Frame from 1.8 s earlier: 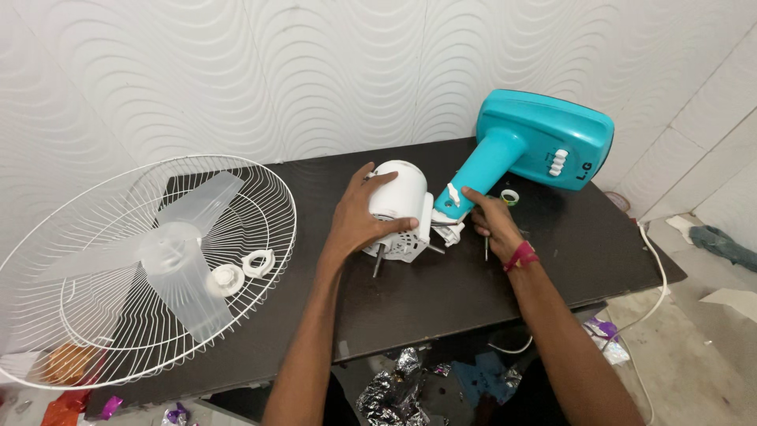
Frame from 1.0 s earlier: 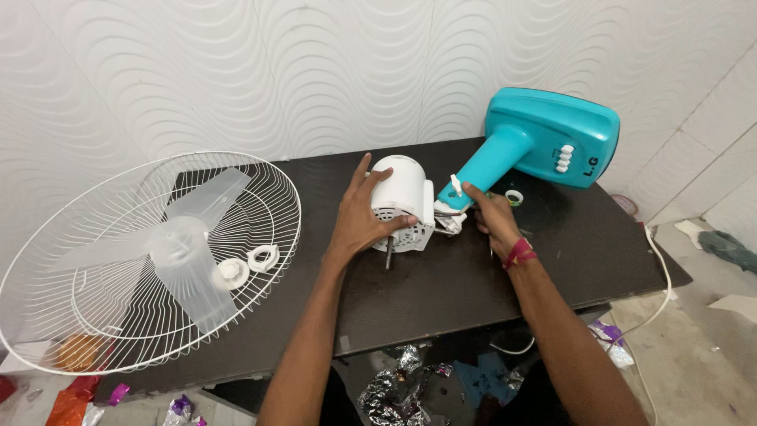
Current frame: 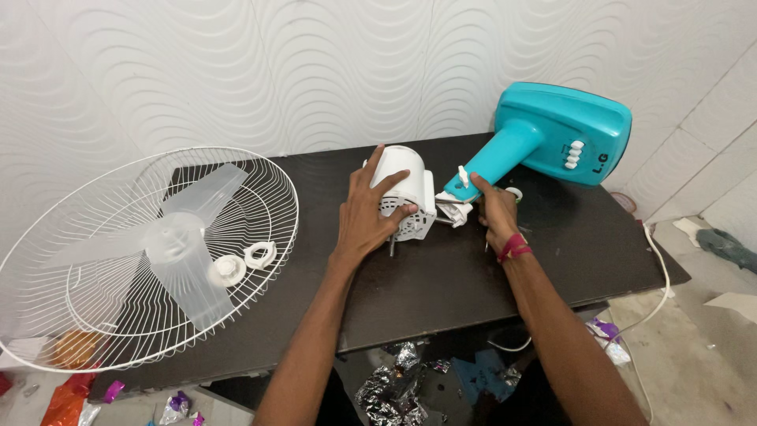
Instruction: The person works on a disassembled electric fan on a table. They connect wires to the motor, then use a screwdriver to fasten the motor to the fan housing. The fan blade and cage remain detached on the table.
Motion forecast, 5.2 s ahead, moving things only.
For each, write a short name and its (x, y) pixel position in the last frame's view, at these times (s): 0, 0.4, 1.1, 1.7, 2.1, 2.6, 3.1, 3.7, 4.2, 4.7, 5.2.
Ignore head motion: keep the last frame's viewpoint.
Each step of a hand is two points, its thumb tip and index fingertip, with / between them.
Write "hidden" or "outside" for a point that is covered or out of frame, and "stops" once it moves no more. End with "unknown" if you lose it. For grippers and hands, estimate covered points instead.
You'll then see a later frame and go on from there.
white fan motor: (402, 193) (399, 192) (392, 187) (387, 182) (386, 185) (383, 185) (385, 184) (377, 186) stops
teal fan base with neck: (544, 138) (547, 138) (559, 137) (568, 150) (552, 150) stops
green-handled screwdriver: (487, 226) (491, 224) (483, 212) (477, 209) (467, 213) (465, 217) (480, 194) (467, 188) (453, 200) (458, 209) (477, 188)
white wing screw knob: (464, 176) (464, 174) (470, 152) (461, 152) (446, 157) stops
left hand: (419, 212)/(408, 175) (418, 207)/(404, 173) (408, 194)/(389, 166) (404, 191)/(387, 166) (407, 192)/(386, 170) (396, 184)/(363, 164) (403, 184)/(364, 155) (417, 205)/(420, 177) stops
right hand: (473, 175)/(479, 193) (473, 179)/(476, 191) (471, 167)/(479, 176) (451, 172)/(461, 180) (442, 174)/(449, 183) (438, 176)/(449, 188) (454, 170)/(470, 201) (446, 177)/(452, 148) (427, 200)/(431, 181) (433, 203)/(429, 191) (455, 171)/(457, 161)

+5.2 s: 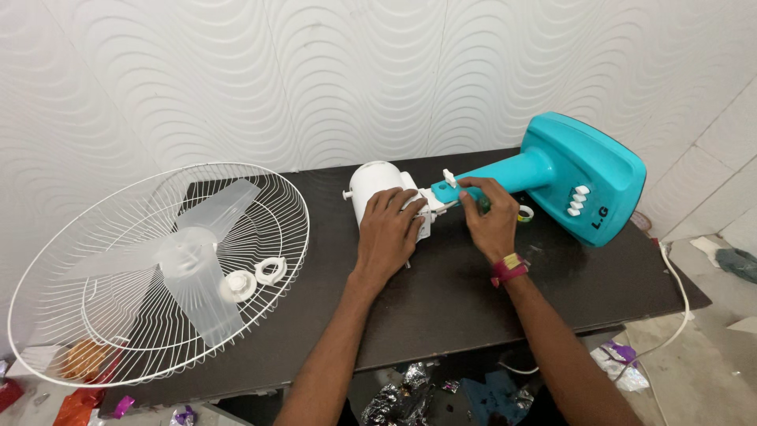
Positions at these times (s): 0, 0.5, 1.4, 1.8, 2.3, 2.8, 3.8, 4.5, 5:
green-handled screwdriver: (484, 208) (480, 185) (474, 191) (482, 186) (494, 186) (479, 191) (477, 193) stops
left hand: (422, 219)/(425, 201) (411, 227)/(432, 198) (414, 226)/(430, 201) (411, 225)/(428, 201) (412, 225)/(428, 201) (412, 223)/(429, 201) (412, 224)/(428, 200) (452, 220)/(444, 193) (437, 208)/(439, 183)
right hand: (461, 191)/(463, 181) (463, 178)/(455, 158) (450, 182)/(447, 164) (465, 174)/(461, 159) (475, 173)/(474, 159) (457, 178)/(451, 158) (453, 178)/(458, 178) (450, 182)/(457, 173) (456, 181)/(459, 178)

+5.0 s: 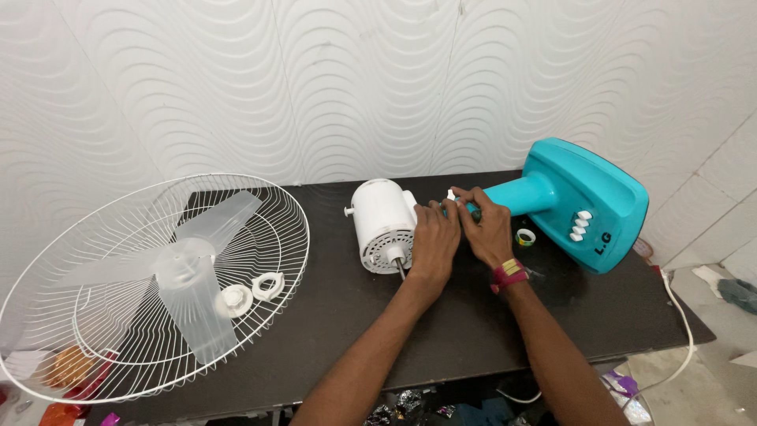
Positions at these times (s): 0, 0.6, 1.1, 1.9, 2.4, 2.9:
right hand: (460, 203)/(463, 200) (451, 205)/(451, 193) (451, 209)/(450, 193) (453, 208)/(450, 201) (447, 214)/(455, 201) (451, 211)/(451, 190)

